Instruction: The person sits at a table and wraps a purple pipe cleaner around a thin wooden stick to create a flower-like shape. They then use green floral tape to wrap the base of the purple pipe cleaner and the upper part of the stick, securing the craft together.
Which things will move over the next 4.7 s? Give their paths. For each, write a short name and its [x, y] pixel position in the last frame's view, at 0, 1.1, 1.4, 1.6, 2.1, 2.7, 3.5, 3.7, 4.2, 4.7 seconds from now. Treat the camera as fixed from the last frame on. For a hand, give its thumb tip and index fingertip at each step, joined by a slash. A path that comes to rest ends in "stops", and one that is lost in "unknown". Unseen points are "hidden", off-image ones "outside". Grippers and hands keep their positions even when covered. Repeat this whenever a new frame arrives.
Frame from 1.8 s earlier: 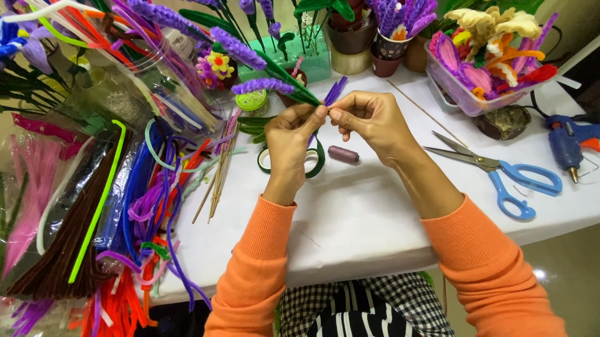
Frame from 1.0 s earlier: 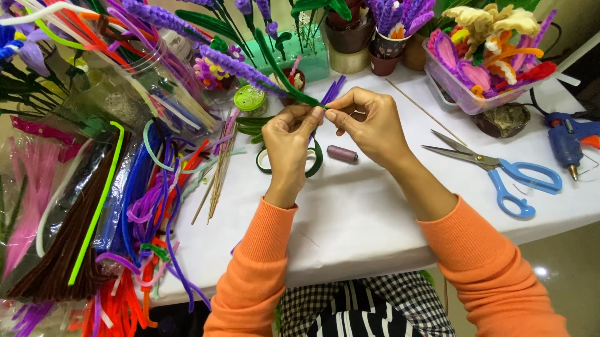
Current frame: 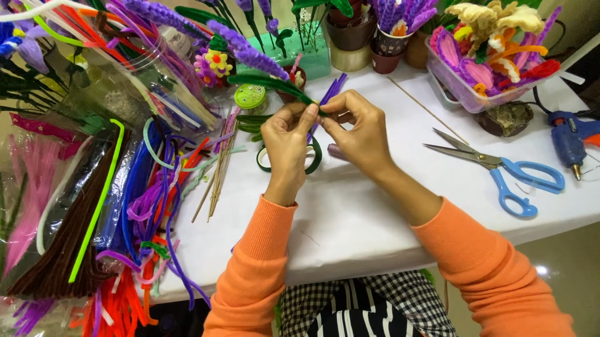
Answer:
purple pipe-cleaner flower with green leaf on a wooden stick: [298, 94] [346, 112] [354, 113] [354, 116] [351, 114] [352, 113] [326, 107] [323, 99] [309, 90] [302, 86]
left hand: [317, 102]/[317, 105] [361, 138]/[361, 136] [364, 145]/[365, 143] [364, 148]/[364, 144] [362, 144]/[363, 142] [364, 143]/[366, 140] [335, 127]/[336, 128] [335, 124]/[337, 125] [324, 112]/[326, 109] [317, 107]/[318, 103]
right hand: [321, 121]/[323, 109] [359, 73]/[328, 85] [359, 80]/[343, 95] [358, 81]/[342, 98] [354, 89]/[345, 108] [356, 86]/[346, 99] [333, 102]/[333, 96] [322, 108]/[330, 92] [337, 98]/[328, 114] [330, 113]/[319, 131]

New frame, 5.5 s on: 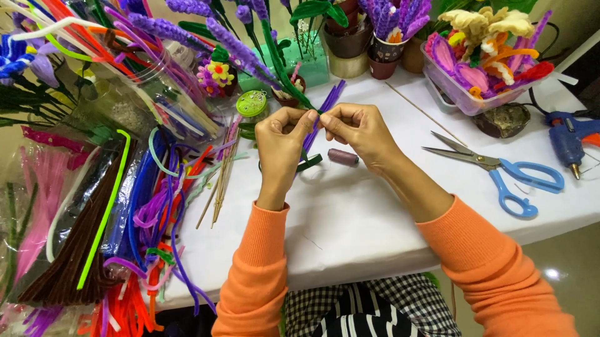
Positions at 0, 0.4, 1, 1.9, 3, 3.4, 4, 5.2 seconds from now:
purple pipe-cleaner flower with green leaf on a wooden stick: [298, 95] [298, 97] [299, 99] [299, 91] [296, 93] [291, 82] [300, 84] [296, 91]
roll of green floral tape: [308, 163] [310, 161] [308, 159] [306, 158] [307, 156] [311, 159] [313, 151] [312, 159]
right hand: [321, 117]/[320, 125] [321, 119]/[319, 126] [323, 124]/[321, 122] [324, 133]/[318, 131] [325, 137]/[321, 132] [322, 136]/[319, 135] [327, 146]/[323, 149] [331, 146]/[328, 147]

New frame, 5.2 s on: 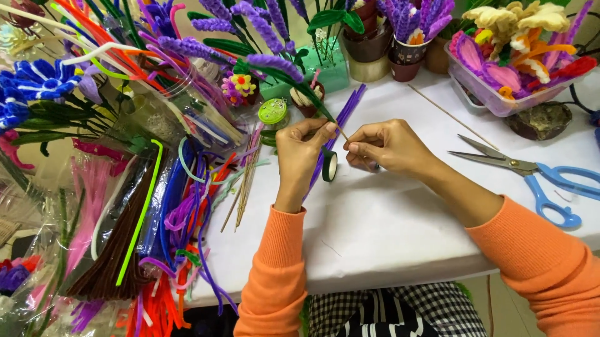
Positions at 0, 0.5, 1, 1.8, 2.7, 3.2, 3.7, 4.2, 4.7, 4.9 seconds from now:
purple pipe-cleaner flower with green leaf on a wooden stick: [313, 98] [314, 96] [308, 100] [311, 94] [325, 85] [309, 88] [313, 100] [312, 92] [306, 97] [302, 97]
roll of green floral tape: [329, 166] [330, 167] [331, 166] [326, 162] [326, 166] [324, 167] [324, 166] [316, 170] [308, 173] [308, 173]
left hand: [335, 122]/[331, 120] [338, 123]/[334, 120] [337, 124]/[334, 124] [338, 123]/[334, 123] [338, 120]/[339, 119] [335, 121]/[334, 120] [332, 130]/[328, 127] [322, 131]/[324, 130] [317, 129]/[321, 130] [319, 129]/[320, 127]
right hand: [349, 151]/[346, 153] [351, 151]/[342, 155] [350, 152]/[348, 153] [349, 157]/[347, 156] [344, 152]/[342, 158] [346, 152]/[346, 157] [338, 151]/[336, 158] [328, 158]/[331, 163] stops

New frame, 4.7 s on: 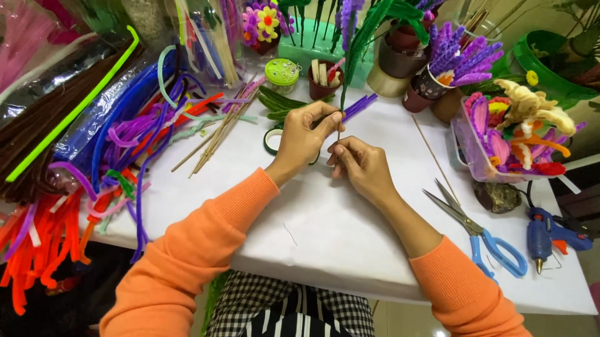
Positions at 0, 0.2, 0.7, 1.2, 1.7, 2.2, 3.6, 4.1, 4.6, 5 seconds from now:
purple pipe-cleaner flower with green leaf on a wooden stick: [348, 75] [343, 73] [346, 77] [344, 79] [345, 78] [339, 71] [391, 112] [391, 109] [348, 77] [353, 81]
roll of green floral tape: [308, 154] [308, 154] [308, 154] [313, 153] [315, 154] [313, 153] [329, 178] [327, 181] [314, 162] [316, 165]
left hand: [342, 114]/[345, 117] [344, 114]/[345, 114] [347, 119]/[349, 116] [348, 119]/[344, 114] [347, 119]/[344, 114] [344, 121]/[342, 115] [367, 166]/[371, 162] [365, 169]/[368, 164] [354, 129]/[355, 127] [355, 131]/[354, 125]
right hand: [337, 145]/[330, 152] [338, 144]/[334, 152] [337, 145]/[327, 152] [339, 141]/[334, 151] [339, 145]/[337, 152] [336, 147]/[334, 153] [376, 131]/[369, 135] [372, 138]/[370, 136] [356, 156]/[346, 148] [346, 156]/[337, 151]

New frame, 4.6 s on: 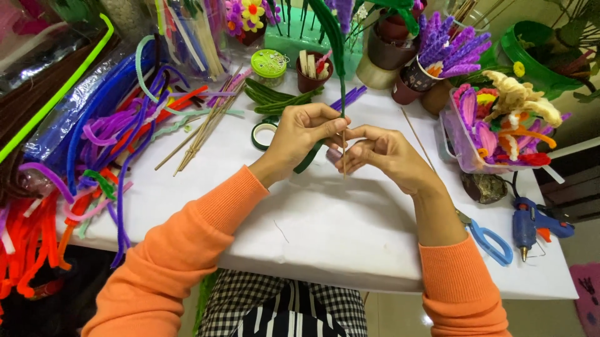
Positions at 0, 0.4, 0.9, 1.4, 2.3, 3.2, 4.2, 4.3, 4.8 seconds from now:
purple pipe-cleaner flower with green leaf on a wooden stick: [340, 69] [345, 74] [345, 74] [353, 76] [386, 110] [405, 118] [394, 104] [394, 105] [357, 78]
roll of green floral tape: [307, 158] [309, 161] [307, 160] [313, 160] hidden [308, 171] hidden hidden [308, 168]
left hand: [347, 123]/[348, 121] [348, 126]/[347, 119] [344, 126]/[342, 118] [346, 126]/[348, 119] [362, 156]/[367, 153] [360, 160]/[366, 157] [361, 157]/[363, 152] [360, 157]/[362, 152] [353, 128]/[357, 122]
right hand: [350, 151]/[339, 143] [339, 151]/[330, 146] [337, 145]/[336, 144] [333, 150]/[330, 147] [397, 112]/[414, 94] [407, 110]/[405, 105] [365, 133]/[359, 132] [364, 133]/[360, 134] [350, 146]/[344, 146]

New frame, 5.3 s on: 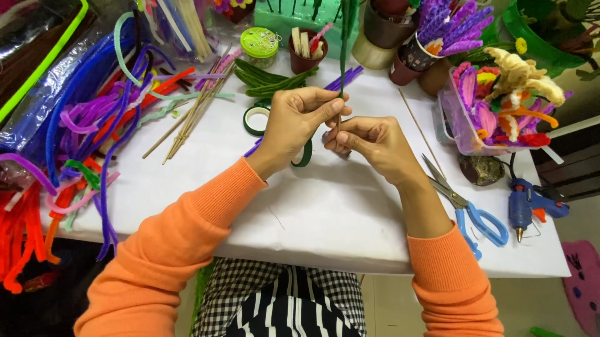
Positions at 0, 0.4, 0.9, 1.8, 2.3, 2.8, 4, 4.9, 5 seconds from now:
purple pipe-cleaner flower with green leaf on a wooden stick: [345, 39] [344, 36] [339, 39] [351, 44] [379, 68] [393, 71] [417, 76] [407, 77] [406, 75]
roll of green floral tape: [301, 153] [304, 152] [307, 153] [309, 150] [319, 158] [317, 163] hidden hidden hidden
left hand: [345, 104]/[346, 94] [345, 109]/[344, 99] [346, 111]/[344, 102] [340, 110]/[343, 103] [353, 134]/[358, 130] [353, 137]/[359, 133] [353, 141]/[359, 137] stops
right hand: [333, 136]/[326, 135] [336, 132]/[336, 128] [336, 128]/[341, 125] [327, 137]/[327, 134] [356, 111]/[344, 102] [364, 107]/[357, 108] [367, 103]/[379, 107] [371, 106]/[373, 101] [372, 106]/[374, 100]

